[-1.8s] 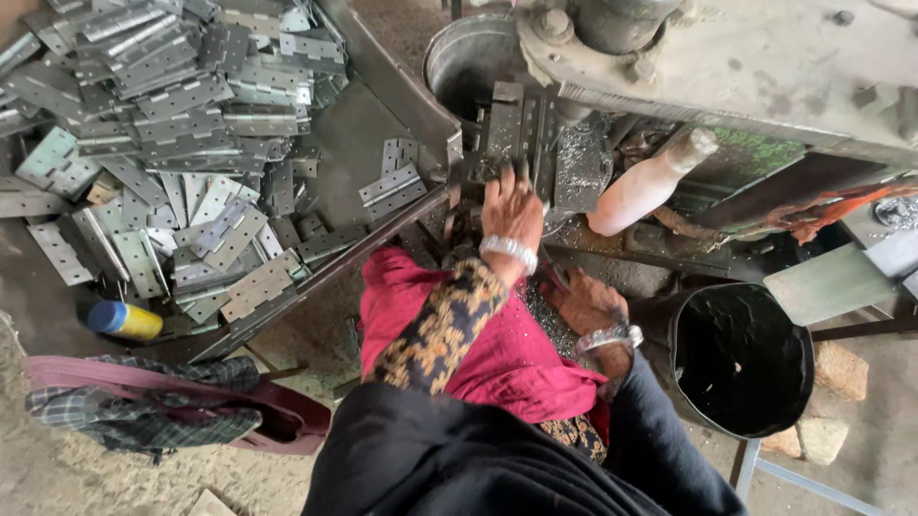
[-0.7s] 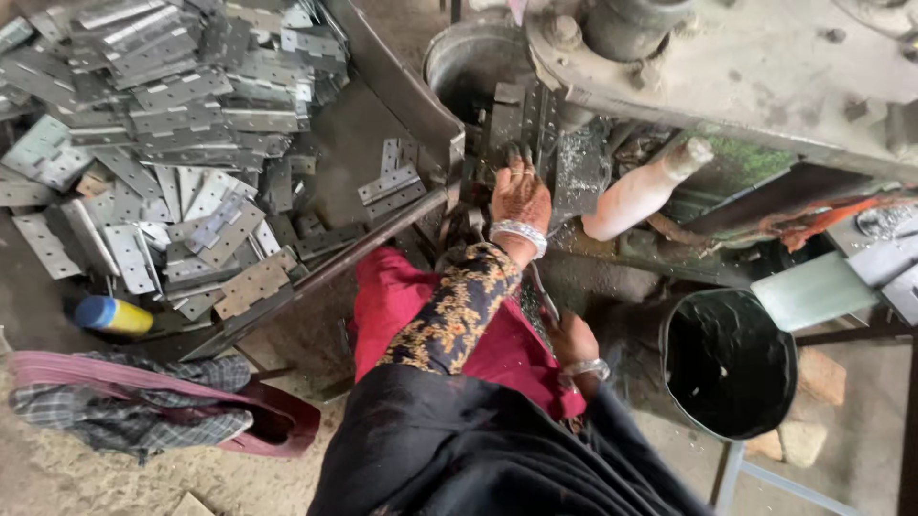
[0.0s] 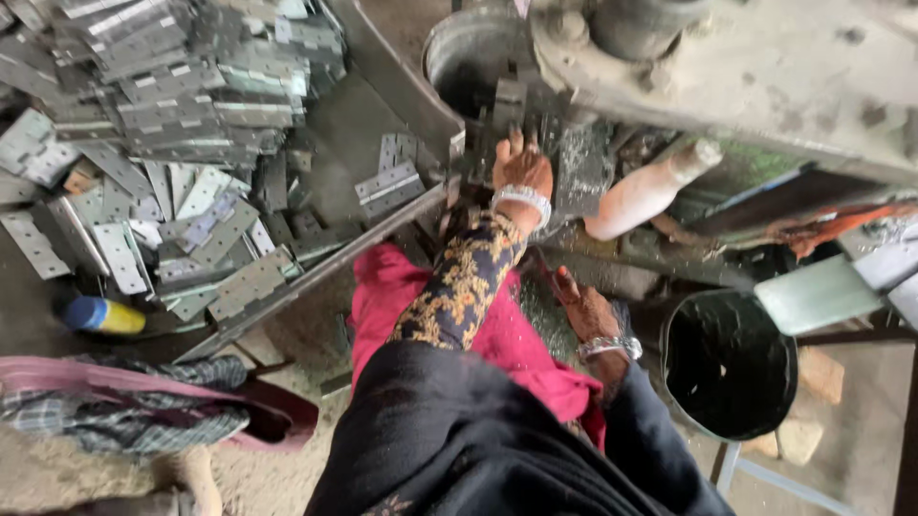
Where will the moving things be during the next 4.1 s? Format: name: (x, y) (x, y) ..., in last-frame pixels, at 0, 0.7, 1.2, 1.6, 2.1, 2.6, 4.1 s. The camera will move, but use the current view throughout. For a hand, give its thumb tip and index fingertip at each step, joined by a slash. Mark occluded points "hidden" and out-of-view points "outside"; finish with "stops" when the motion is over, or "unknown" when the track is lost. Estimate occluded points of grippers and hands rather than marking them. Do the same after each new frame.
steel hinge: (534, 126) (528, 120) (537, 124) (525, 182) (533, 153) (536, 129) hidden
steel hinge: (389, 189) (389, 189) (389, 189) (389, 189) (389, 189) (389, 189) (500, 193)
left hand: (535, 166)/(531, 161) (547, 160)/(534, 128) (546, 182)/(544, 170) (530, 210)/(519, 201) (534, 189)/(528, 187) (541, 169)/(530, 164) (495, 184)/(493, 174)
right hand: (549, 302)/(560, 310) (544, 292)/(555, 298) (573, 254)/(586, 250) (548, 271)/(571, 265) (557, 297)/(570, 292) (559, 286)/(557, 262) (571, 255)/(590, 247)

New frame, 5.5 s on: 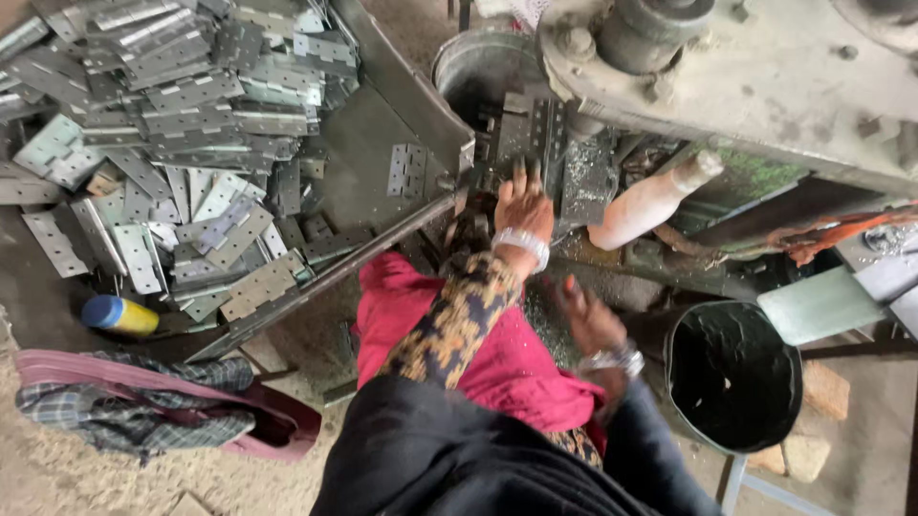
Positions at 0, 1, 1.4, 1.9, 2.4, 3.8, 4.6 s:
steel hinge: (542, 140) (534, 139) (525, 208) (542, 169) (545, 174) (537, 151) hidden
steel hinge: (407, 169) (407, 169) (407, 169) (407, 169) (407, 169) (407, 169) (394, 141)
left hand: (545, 193)/(537, 181) (543, 166)/(537, 160) (526, 228)/(527, 207) (542, 204)/(536, 191) (542, 207)/(536, 204) (535, 191)/(531, 178) (425, 161)/(417, 129)
right hand: (550, 300)/(559, 293) (554, 308)/(562, 310) (580, 269)/(595, 261) (570, 275)/(579, 272) (560, 299)/(571, 300) (554, 301)/(568, 303) (594, 269)/(608, 251)

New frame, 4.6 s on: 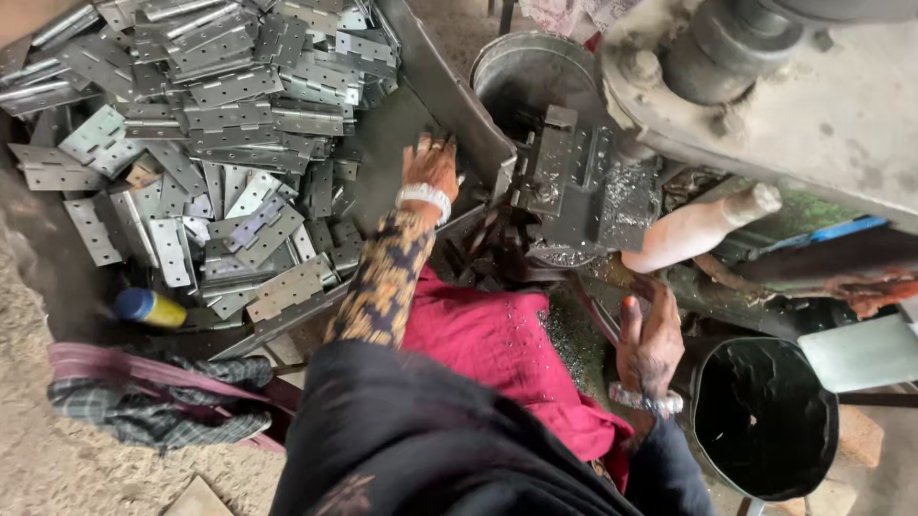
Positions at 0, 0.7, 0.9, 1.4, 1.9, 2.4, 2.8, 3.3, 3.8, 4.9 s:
metal tube lever handle: (600, 311) (591, 301) (588, 298) (577, 313) (573, 325) (574, 316) (574, 313) (585, 293) (595, 301) (576, 325)
steel hinge: (432, 148) (427, 219) (562, 224) (586, 156) (587, 155) (582, 149) (579, 153) (582, 150) (584, 188) (579, 176)
left hand: (459, 166)/(453, 133) (432, 239)/(445, 216) (556, 245)/(566, 224) (583, 218)/(566, 195) (584, 220)/(571, 203) (578, 211)/(572, 196) (582, 195)/(578, 176) (584, 183)/(583, 163) (569, 215)/(574, 180) (585, 214)/(571, 203)
right hand: (630, 295)/(645, 276) (585, 312)/(609, 296) (580, 303)/(604, 292) (578, 311)/(596, 318) (580, 313)/(590, 315) (580, 313)/(584, 327) (583, 308)/(593, 320) (596, 298)/(599, 306) (617, 289)/(638, 280) (573, 314)/(592, 322)

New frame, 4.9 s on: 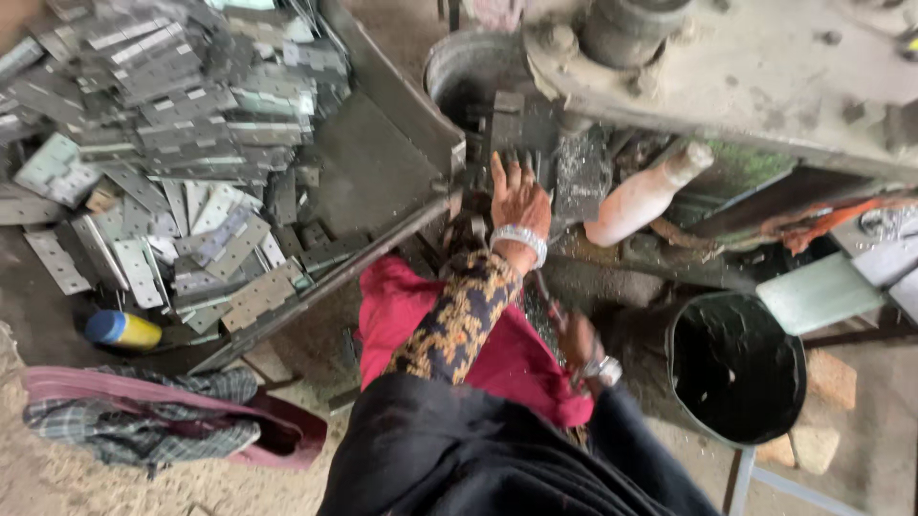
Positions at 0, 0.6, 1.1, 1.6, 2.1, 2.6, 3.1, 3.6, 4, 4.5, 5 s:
metal tube lever handle: (551, 305) (548, 302) (547, 295) (547, 292) (552, 274) (579, 254) (579, 254) (579, 254) (579, 254) (579, 254) (570, 270)
steel hinge: (534, 161) (533, 150) (528, 147) (510, 151) hidden hidden hidden hidden hidden hidden hidden
steel hinge: (336, 252) (336, 252) (336, 252) (343, 242) (349, 233) (448, 251) (513, 222) (507, 245) (497, 242) (488, 245) (533, 174)
left hand: (544, 197)/(531, 188) (536, 191)/(533, 176) (533, 192)/(529, 176) (522, 187)/(522, 170) (344, 227)/(352, 215) (456, 265)/(448, 246) (512, 230)/(502, 218) (510, 240)/(505, 238) (504, 240)/(499, 243) (489, 235)/(486, 233) (538, 228)/(523, 221)
right hand: (545, 294)/(565, 301) (546, 300)/(558, 311) (552, 299)/(561, 306) (578, 293)/(563, 279) (573, 252)/(592, 234) (456, 284)/(464, 252) (513, 253)/(530, 223) (510, 258)/(507, 242) (509, 257)/(496, 237) (518, 239)/(512, 222) (570, 273)/(578, 275)

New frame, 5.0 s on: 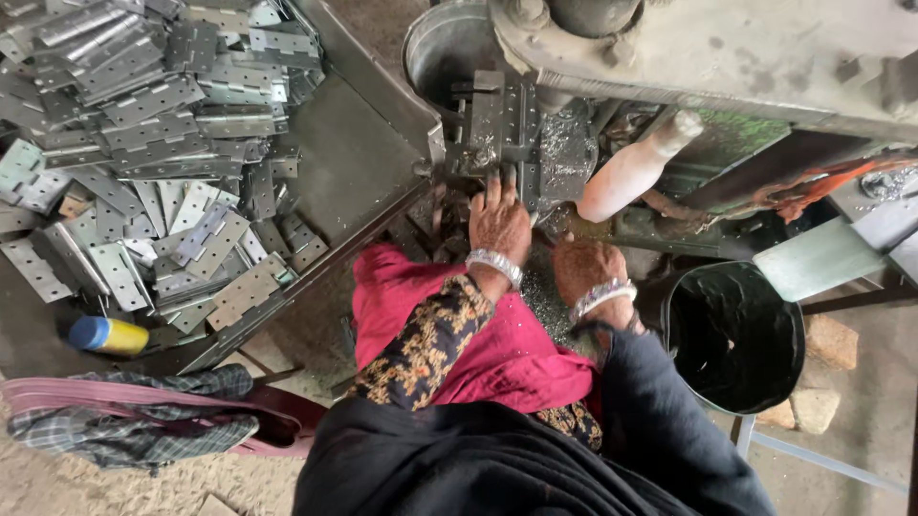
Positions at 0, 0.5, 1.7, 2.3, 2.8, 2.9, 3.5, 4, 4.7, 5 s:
metal tube lever handle: (562, 248) (544, 294) (540, 281) (554, 266) (548, 255) (552, 261) (547, 288) (541, 279) (543, 266) (540, 260)
steel hinge: (519, 151) (524, 127) (521, 116) (522, 104) (523, 154) (525, 150) (524, 138) (516, 129) hidden hidden
left hand: (529, 206)/(513, 200) (528, 185)/(521, 177) (531, 143)/(524, 133) (537, 166)/(530, 161) (538, 186)/(513, 191) (540, 176)/(518, 177) (532, 173)/(524, 156) (524, 170)/(520, 151) (455, 207)/(455, 189) (293, 252)/(257, 251)
right hand: (563, 251)/(572, 252) (544, 298)/(561, 301) (538, 298)/(556, 291) (542, 273)/(566, 246) (542, 266)/(564, 249) (543, 273)/(564, 262) (542, 284)/(560, 281) (538, 289)/(558, 285) (559, 265)/(592, 247) (557, 240)/(586, 223)

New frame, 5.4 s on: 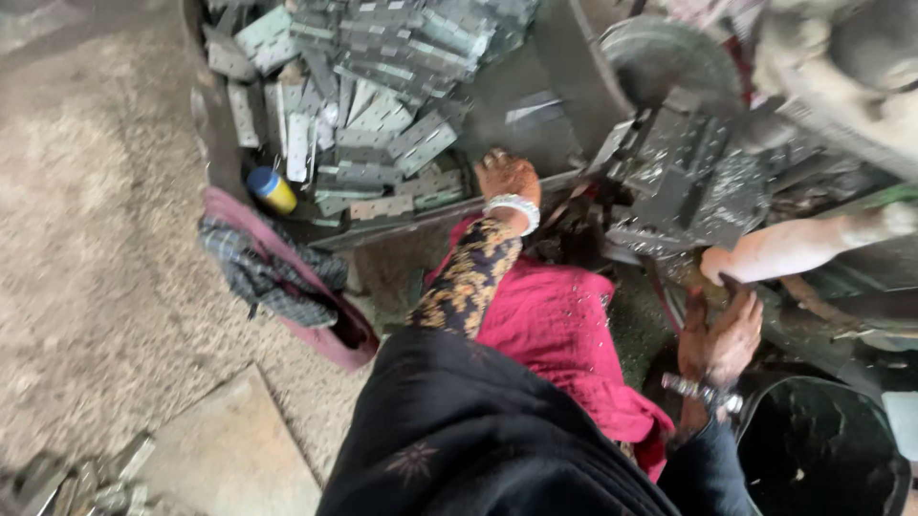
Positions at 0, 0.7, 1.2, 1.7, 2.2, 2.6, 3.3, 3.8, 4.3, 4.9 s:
metal tube lever handle: (666, 297) (673, 297) (666, 293) (661, 300) (649, 316) (668, 294) (680, 310) (725, 287) (725, 287) (692, 293)
steel hinge: hidden (520, 163) (607, 169) (687, 163) (686, 169) (659, 114) (639, 153) (624, 184) (563, 260) (660, 218)
left hand: (518, 159)/(507, 152) (515, 155)/(513, 160) (594, 170)/(598, 157) (672, 230)/(664, 204) (678, 218)/(663, 199) (662, 160)/(667, 132) (717, 79)/(720, 60) (630, 164)/(638, 139) (574, 257)/(570, 233) (665, 233)/(658, 206)
right hand: (693, 286)/(729, 284) (659, 309)/(685, 301) (656, 314)/(671, 299) (645, 312)/(667, 304) (638, 326)/(655, 336) (650, 305)/(673, 307) (662, 325)/(677, 322) (633, 265)/(654, 244) (560, 278)/(564, 276) (659, 314)/(689, 302)

